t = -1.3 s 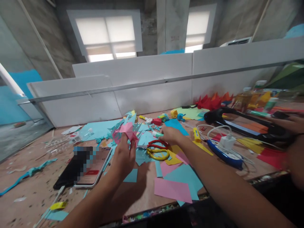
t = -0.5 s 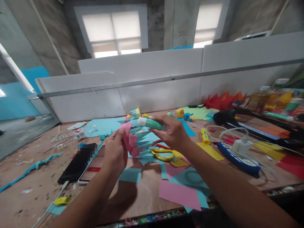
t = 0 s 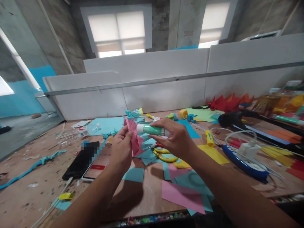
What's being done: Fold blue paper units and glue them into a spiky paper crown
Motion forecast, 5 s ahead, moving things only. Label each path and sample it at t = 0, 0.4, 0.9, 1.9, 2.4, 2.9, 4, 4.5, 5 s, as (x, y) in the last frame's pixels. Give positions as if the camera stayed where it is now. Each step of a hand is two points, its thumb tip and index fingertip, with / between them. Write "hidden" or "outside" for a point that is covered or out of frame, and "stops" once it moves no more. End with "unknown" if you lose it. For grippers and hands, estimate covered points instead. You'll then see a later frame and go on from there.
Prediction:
pink and blue spiky paper crown: (135, 138) (134, 133) (135, 133) (136, 137) (131, 135) (112, 130) (98, 126) (100, 127) (97, 125)
green and white glue stick: (151, 130) (151, 132) (154, 132) (152, 133) (168, 121) (167, 132) (164, 132) stops
left hand: (136, 130)/(135, 124) (137, 135)/(139, 125) (140, 137)/(142, 127) (140, 134)/(144, 125) (125, 129)/(122, 125) (104, 125)/(101, 123) (93, 121)/(88, 121) (94, 120)/(90, 122) (93, 119)/(87, 123)
right hand: (151, 135)/(152, 125) (147, 136)/(148, 126) (149, 135)/(148, 127) (148, 137)/(146, 130) (166, 122)/(169, 119) (163, 132)/(167, 125) (125, 137)/(126, 134) (127, 136)/(127, 133) (125, 139)/(125, 137)

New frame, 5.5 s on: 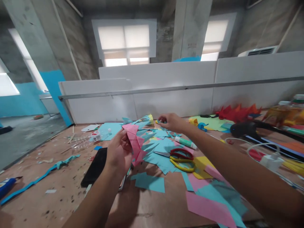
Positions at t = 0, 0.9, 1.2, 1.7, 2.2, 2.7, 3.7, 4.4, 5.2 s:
pink and blue spiky paper crown: (137, 142) (157, 152) (160, 153) (161, 158) (163, 160) (164, 163) (161, 163) (160, 161) (161, 160)
folded blue paper flower: (158, 122) (173, 120) (176, 122) (170, 131) (165, 146) (163, 150) (165, 153) (164, 152) (164, 150)
left hand: (129, 130)/(127, 130) (151, 142)/(147, 137) (152, 141)/(149, 139) (156, 144)/(150, 145) (159, 154)/(156, 156) (158, 149)/(155, 159) (156, 153)/(158, 161) (159, 154)/(160, 160) (159, 154)/(159, 154)
right hand: (158, 125)/(158, 123) (179, 124)/(180, 119) (184, 126)/(185, 123) (175, 139)/(177, 136) (173, 147)/(171, 147) (170, 149)/(168, 150) (170, 158)/(168, 154) (171, 157)/(168, 155) (170, 155)/(168, 152)

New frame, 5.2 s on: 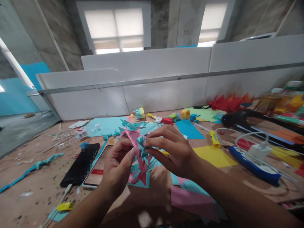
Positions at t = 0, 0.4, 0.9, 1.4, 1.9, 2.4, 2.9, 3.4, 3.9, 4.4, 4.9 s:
pink and blue spiky paper crown: (138, 156) (138, 156) (137, 156) (143, 149) (145, 139) (148, 137) (147, 139) (148, 136) (149, 136) (146, 136) (135, 136)
folded blue paper flower: (142, 145) (142, 145) (141, 144) (142, 136) (143, 133) (143, 133) (143, 135) (144, 134) (142, 133) (137, 128) (125, 123)
left hand: (136, 150)/(137, 149) (135, 151)/(136, 150) (136, 152)/(137, 149) (133, 143)/(135, 136) (145, 132)/(141, 131) (146, 130)/(139, 132) (144, 133)/(141, 134) (148, 130)/(146, 132) (147, 131)/(141, 133) (138, 136)/(135, 130) (128, 144)/(139, 134)
right hand: (148, 150)/(146, 147) (148, 151)/(146, 147) (148, 149)/(146, 146) (147, 141)/(144, 133) (157, 137)/(152, 124) (154, 133)/(152, 133) (154, 133)/(154, 135) (153, 134)/(154, 135) (155, 134)/(155, 134) (165, 125)/(164, 116) (145, 149)/(141, 131)

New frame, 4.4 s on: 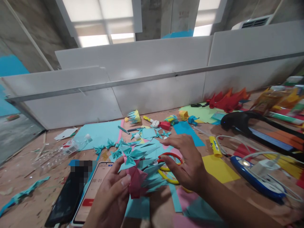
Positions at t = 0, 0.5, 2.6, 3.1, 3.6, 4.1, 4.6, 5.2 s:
pink and blue spiky paper crown: (142, 168) (128, 173) (94, 173) (108, 178) (123, 182) (128, 181) (131, 178) (130, 179)
folded blue paper flower: (130, 157) (114, 153) (72, 151) (94, 152) (110, 151) (117, 156) (119, 157) (119, 158)
folded blue paper flower: hidden hidden (125, 147) (138, 132) (129, 166) (123, 181) (127, 178) (127, 180)
left hand: (131, 176)/(128, 156) (119, 193)/(132, 165) (41, 199)/(64, 167) (82, 185)/(94, 159) (106, 186)/(111, 159) (120, 186)/(116, 162) (131, 181)/(118, 163) (135, 184)/(118, 164)
right hand: (164, 156)/(162, 144) (140, 199)/(134, 169) (128, 152)/(125, 150) (142, 136)/(143, 130) (140, 169)/(137, 164) (135, 176)/(129, 177) (134, 179)/(134, 181) (134, 176)/(134, 180)

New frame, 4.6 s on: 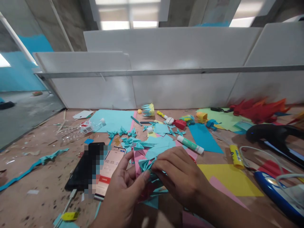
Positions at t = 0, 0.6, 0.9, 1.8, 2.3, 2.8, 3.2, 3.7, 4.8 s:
pink and blue spiky paper crown: (149, 168) (149, 169) (149, 170) (150, 170) (149, 170) (149, 173) (149, 173) (147, 170) (158, 168)
folded blue paper flower: (138, 145) (139, 146) (139, 146) (140, 147) (139, 147) (133, 144) (132, 144) (130, 143) hidden
folded blue paper flower: (146, 167) (147, 169) (147, 168) (146, 169) (145, 169) (144, 168) (144, 167) (140, 164) hidden
left hand: (152, 170)/(135, 151) (158, 175)/(134, 152) (153, 171)/(133, 153) (153, 171)/(134, 153) (153, 172)/(132, 154) (147, 171)/(128, 152) (146, 168)/(129, 151) (145, 165)/(127, 149) (168, 216)/(148, 173)
right hand: (155, 169)/(154, 171) (156, 167)/(155, 170) (155, 168)/(154, 170) (158, 170)/(154, 171) (157, 171)/(153, 172) (158, 168)/(158, 165) (160, 165)/(159, 165) (165, 169)/(164, 163) (153, 140)/(151, 133)

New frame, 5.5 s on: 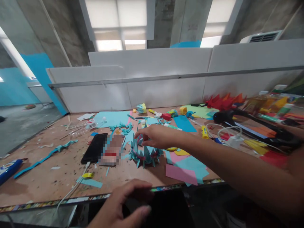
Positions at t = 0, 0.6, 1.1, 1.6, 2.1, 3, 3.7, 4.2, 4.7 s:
pink and blue spiky paper crown: (144, 152) (148, 148) (152, 148) (152, 143) (145, 139) (132, 133) (140, 140) (141, 134) (142, 129)
folded blue paper flower: hidden (150, 164) (150, 164) (157, 161) (156, 162) (160, 136) (155, 135) (154, 135) hidden
left hand: (144, 196)/(147, 183) (130, 145)/(127, 143) (149, 153)/(148, 150) (152, 140)/(149, 142) unknown
right hand: (143, 145)/(135, 140) (167, 133)/(166, 132) (152, 171)/(155, 170) (158, 165)/(161, 163) (160, 167)/(162, 164) (166, 135)/(164, 133) (155, 134)/(155, 133) stops

